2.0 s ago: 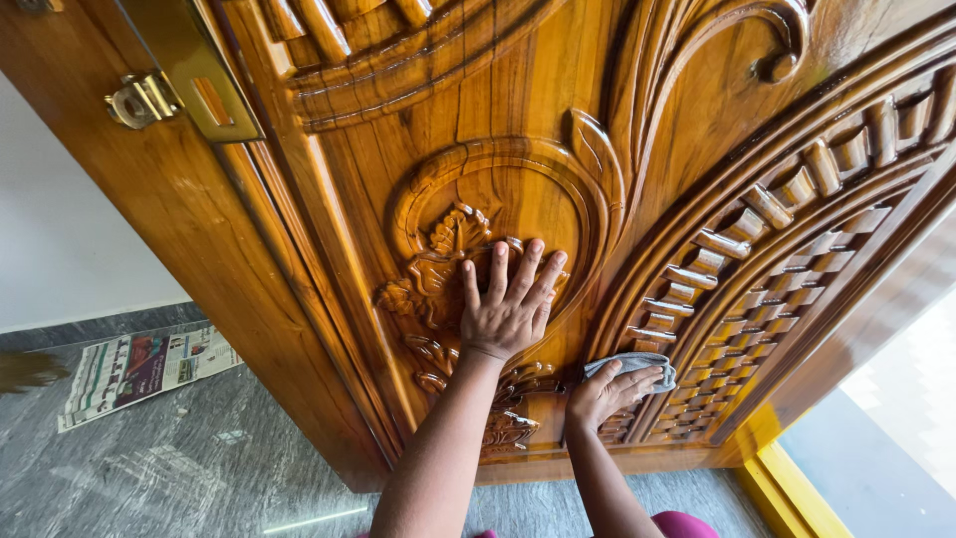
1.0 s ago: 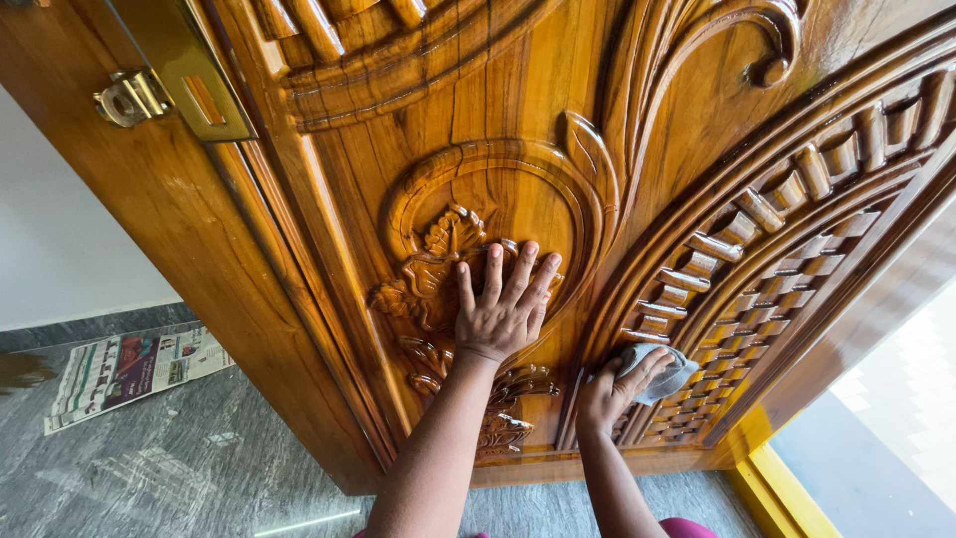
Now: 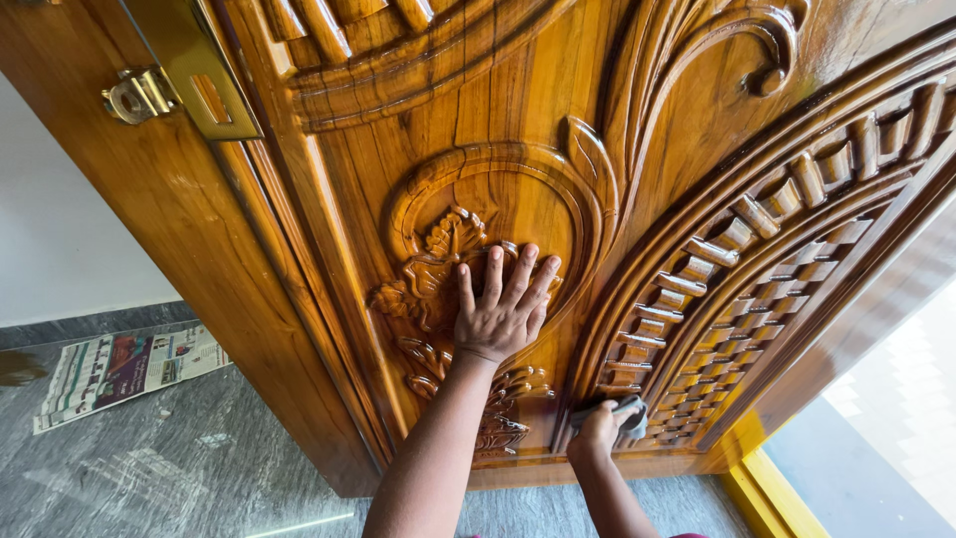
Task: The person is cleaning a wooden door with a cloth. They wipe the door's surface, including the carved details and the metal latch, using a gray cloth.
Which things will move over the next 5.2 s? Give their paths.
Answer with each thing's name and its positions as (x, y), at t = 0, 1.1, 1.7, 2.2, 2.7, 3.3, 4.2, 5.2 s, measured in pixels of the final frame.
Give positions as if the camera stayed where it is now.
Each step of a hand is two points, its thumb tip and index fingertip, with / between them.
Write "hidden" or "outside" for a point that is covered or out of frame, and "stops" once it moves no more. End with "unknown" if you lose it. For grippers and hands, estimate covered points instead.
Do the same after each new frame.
gray cloth: (620, 415) (596, 325) (591, 328) (540, 364) (578, 236) (353, 100) outside outside
left hand: (543, 294)/(554, 258) (543, 293)/(555, 258) (544, 295)/(555, 258) (541, 293)/(553, 258) (517, 315)/(525, 270) (322, 229)/(269, 179) (241, 234)/(221, 201) outside
right hand: (613, 400)/(636, 406) (552, 359)/(583, 323) (543, 354)/(569, 319) (495, 392)/(517, 356) (540, 301)/(532, 248) (343, 211)/(299, 143) (212, 132)/(142, 57) (351, 90)/(287, 13)

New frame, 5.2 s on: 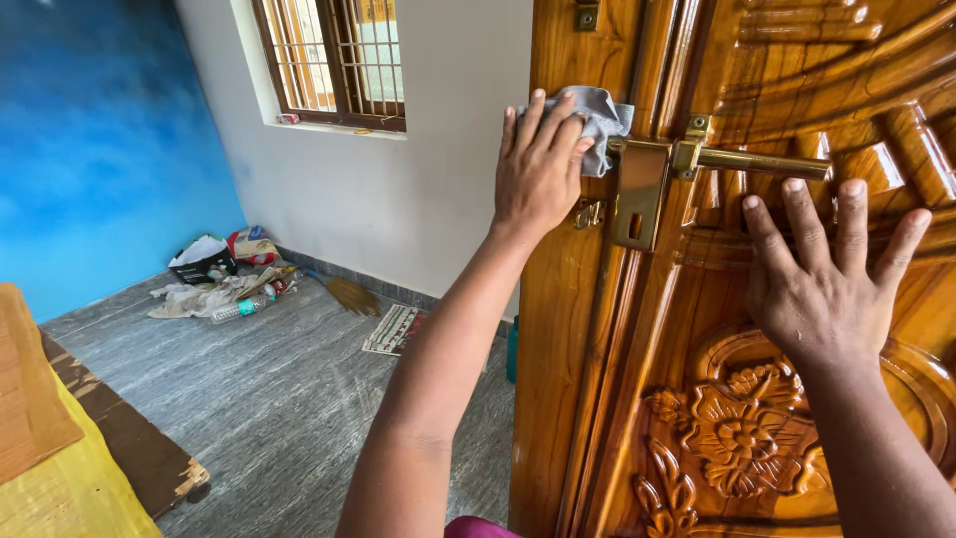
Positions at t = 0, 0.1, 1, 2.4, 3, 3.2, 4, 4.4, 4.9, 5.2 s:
gray cloth: (586, 123) (574, 124) (586, 186) (587, 178) (592, 242) (578, 194) (568, 196) (635, 157) (786, 143) (584, 108)
left hand: (582, 141)/(577, 128) (547, 136)/(547, 114) (572, 194)/(576, 177) (584, 218)/(580, 183) (581, 275)/(592, 253) (586, 220)/(574, 195) (577, 224)/(564, 204) (677, 224)/(632, 158) (790, 253)/(780, 170) (623, 174)/(574, 122)
right hand: (767, 260)/(754, 205) (765, 264)/(752, 207) (769, 262)/(763, 202) (759, 255)/(750, 203) (763, 252)/(752, 203) (762, 251)/(747, 204) (759, 256)/(746, 205) (755, 253)/(742, 203) (747, 252)/(761, 190) (756, 256)/(740, 206)

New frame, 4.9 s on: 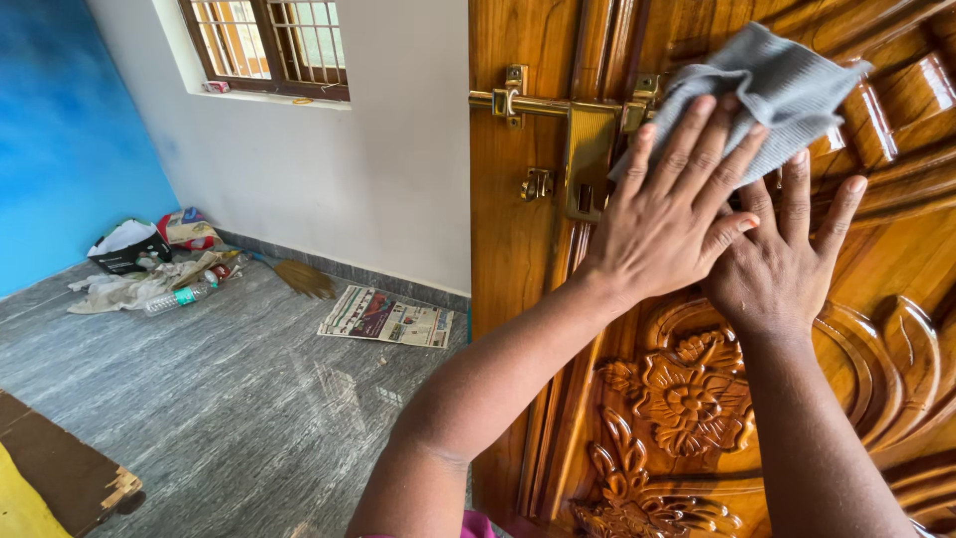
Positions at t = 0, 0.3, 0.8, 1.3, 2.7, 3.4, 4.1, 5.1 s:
gray cloth: (750, 99) (539, 65) (592, 130) (519, 203) (497, 222) (523, 460) (553, 396) (539, 512)
left hand: (753, 216)/(743, 128) (583, 138)/(530, 81) (628, 221)/(596, 150) (557, 252)/(526, 208) (522, 256)/(506, 222) (521, 437)/(504, 444) (582, 428)/(558, 394) (506, 479)/(502, 490)
right hand: (710, 217)/(725, 150) (719, 220)/(703, 168) (725, 215)/(708, 166) (719, 214)/(708, 166) (710, 206)/(704, 172) (712, 204)/(705, 172) (709, 202)/(702, 172) (734, 212)/(724, 178)

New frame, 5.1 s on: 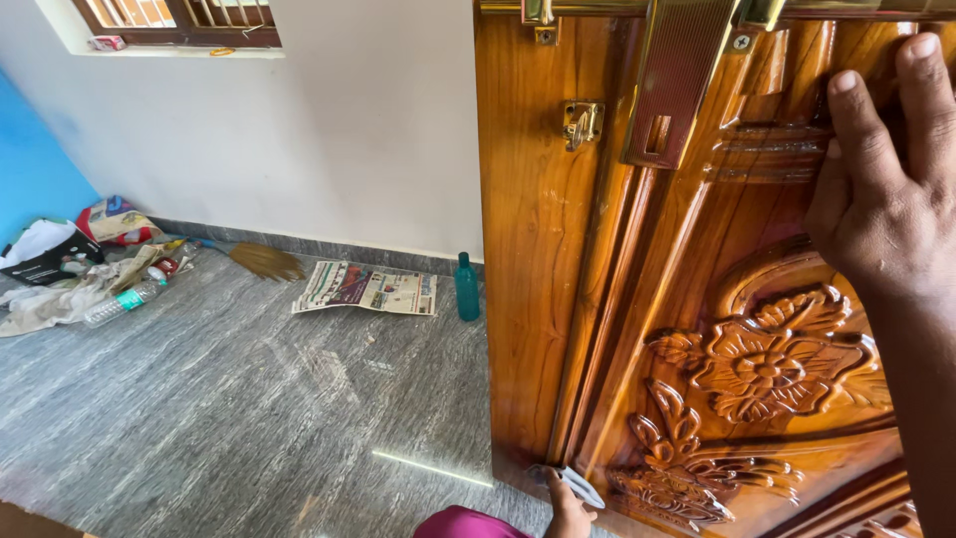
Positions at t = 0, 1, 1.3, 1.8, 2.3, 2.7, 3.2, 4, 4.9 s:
gray cloth: (571, 484) (547, 465) (564, 368) (682, 295) (721, 263) (725, 338) (807, 329) (823, 254) outside
left hand: (533, 458)/(527, 465) (549, 423)/(534, 424) (604, 395)/(572, 364) (648, 321)/(687, 278) (689, 301)/(696, 256) (740, 370)/(680, 243) (758, 302)/(744, 262) (698, 265)/(708, 230) (706, 277)/(703, 239)
right hand: (854, 143)/(849, 96) (852, 160)/(839, 96) (846, 147)/(836, 100) (677, 339)/(669, 313) (730, 286)/(773, 207) (759, 331)/(758, 270) (895, 345)/(830, 316) (724, 309)/(718, 243) outside

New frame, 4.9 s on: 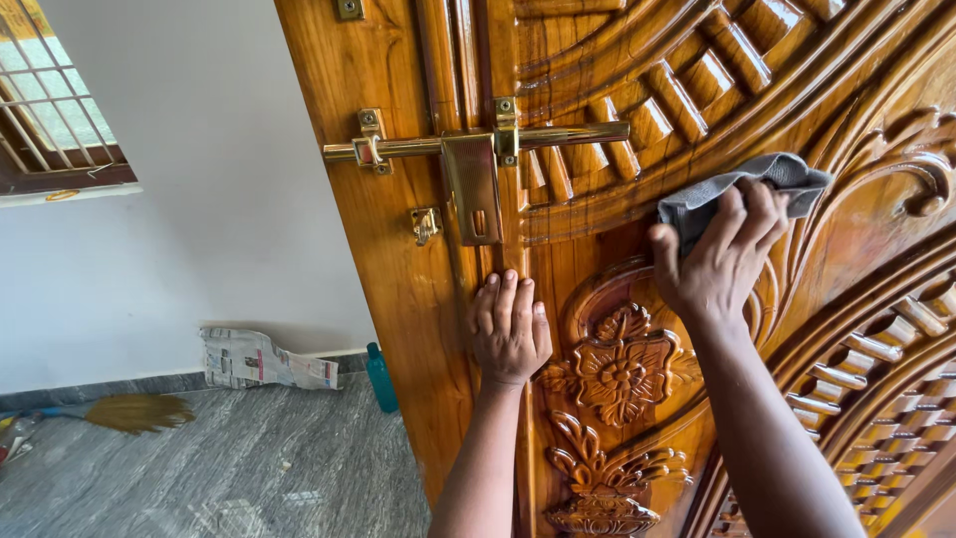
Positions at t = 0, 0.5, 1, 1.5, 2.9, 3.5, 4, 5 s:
gray cloth: (739, 197) (724, 114) (724, 125) outside (873, 233) (643, 426) (643, 272) (523, 360)
left hand: (536, 305)/(526, 280) (537, 303)/(527, 279) (534, 298)/(523, 278) (534, 299)/(521, 279) (581, 359)/(542, 327) (576, 362)/(540, 330) (576, 364)/(541, 329) (486, 438)/(458, 429)
right hand: (659, 225)/(727, 184) (683, 171)/(692, 106) (715, 199)/(680, 163) (905, 102)/(941, 25) (797, 258)/(824, 218) (612, 456)/(609, 429) (598, 313)/(604, 274) (489, 403)/(483, 360)

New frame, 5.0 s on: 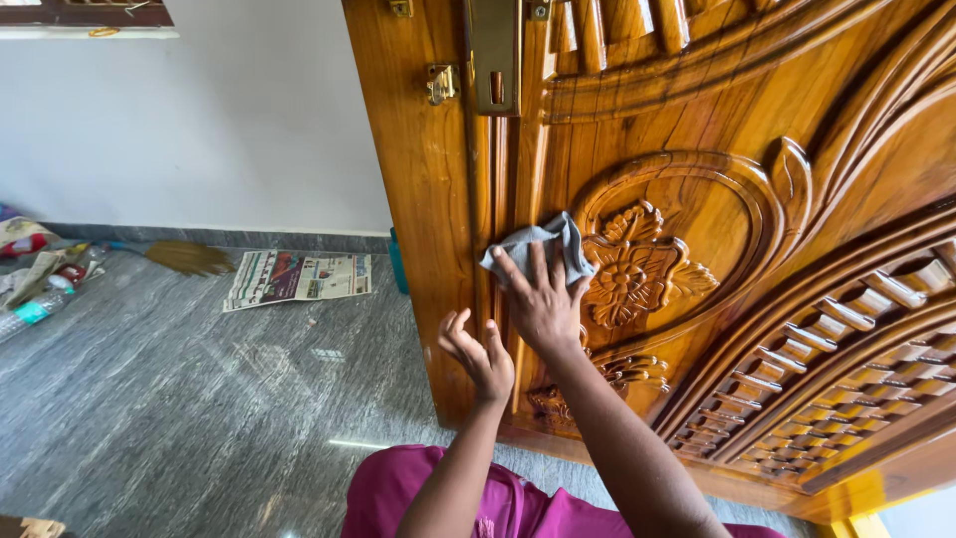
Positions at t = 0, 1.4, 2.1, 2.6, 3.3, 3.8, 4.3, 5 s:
gray cloth: (539, 253) (702, 349) (642, 372) (582, 368) (597, 385) (634, 414) (626, 420) (565, 371)
left hand: (492, 321)/(466, 310) (578, 269)/(570, 234) stops
right hand: (500, 290)/(498, 248) (652, 361)/(668, 335) (609, 394)/(623, 367) (560, 399)/(560, 369) (584, 407)/(585, 382) (614, 393)/(641, 391) (630, 401)/(622, 396) (535, 395)/(532, 364)

